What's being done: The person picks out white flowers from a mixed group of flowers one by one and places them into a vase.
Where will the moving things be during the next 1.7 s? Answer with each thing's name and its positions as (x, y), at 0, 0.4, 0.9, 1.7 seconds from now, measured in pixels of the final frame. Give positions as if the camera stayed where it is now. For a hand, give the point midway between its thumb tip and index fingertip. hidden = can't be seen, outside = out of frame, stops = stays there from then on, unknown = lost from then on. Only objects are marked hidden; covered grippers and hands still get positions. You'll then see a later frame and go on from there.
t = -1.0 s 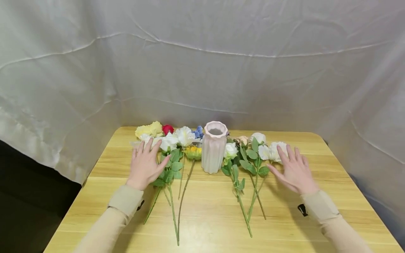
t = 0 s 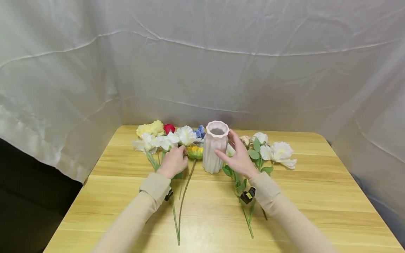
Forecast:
white iris: (186, 138) (185, 139) (185, 136) (177, 102)
left hand: (188, 156) (189, 157) (188, 152) (183, 120)

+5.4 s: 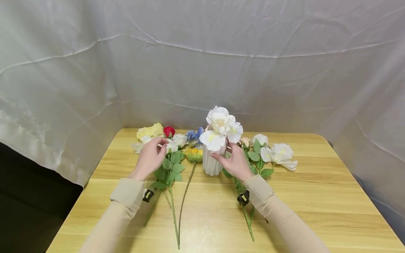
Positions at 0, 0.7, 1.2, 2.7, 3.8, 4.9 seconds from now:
white rose with leafy stem: (170, 177) (170, 177) (170, 177) (169, 168) (169, 117) (162, 79)
left hand: (168, 144) (160, 170) (172, 182) (171, 168) (177, 130) (181, 88)

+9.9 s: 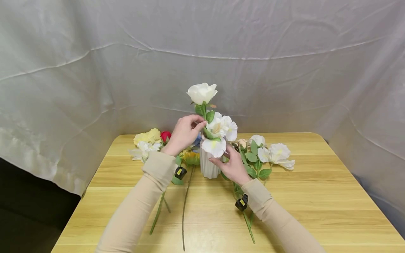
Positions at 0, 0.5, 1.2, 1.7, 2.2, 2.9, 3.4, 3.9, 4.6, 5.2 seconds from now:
white iris: (144, 152) (144, 152) (144, 152) (144, 152) (144, 152) (145, 153) (145, 153) (142, 147) (141, 126) (143, 109)
left hand: (207, 123) (202, 126) (186, 144) (164, 159) (159, 176) (158, 179) (154, 181) (148, 173) (152, 155) (160, 138)
right hand: (214, 149) (215, 147) (223, 156) (210, 172) (192, 179) (187, 182) (188, 184) (190, 185) (203, 178) (223, 160)

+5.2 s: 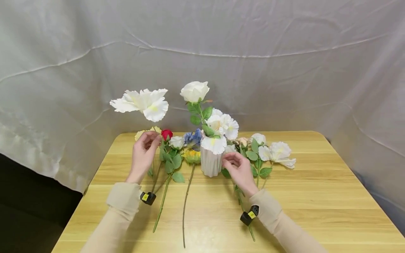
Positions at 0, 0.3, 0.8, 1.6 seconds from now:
white iris: (143, 108) (143, 96) (145, 77) (145, 62)
left hand: (161, 136) (166, 127) (175, 112) (179, 98)
right hand: (224, 159) (224, 152) (218, 146) (217, 146)

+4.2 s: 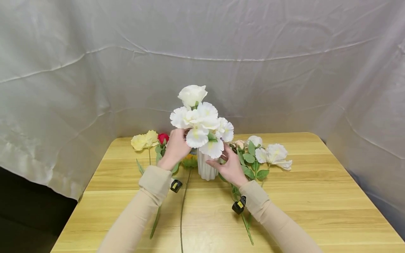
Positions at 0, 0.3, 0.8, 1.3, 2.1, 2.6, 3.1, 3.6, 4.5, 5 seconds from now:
white rose with leafy stem: (158, 211) (158, 211) (158, 211) (158, 211) (158, 211) (168, 175) (166, 174) (168, 174) (165, 168) (159, 157)
left hand: (199, 132) (195, 136) (177, 144) (166, 167) (166, 186) (166, 188) (168, 184) (173, 182) (168, 177) (163, 167)

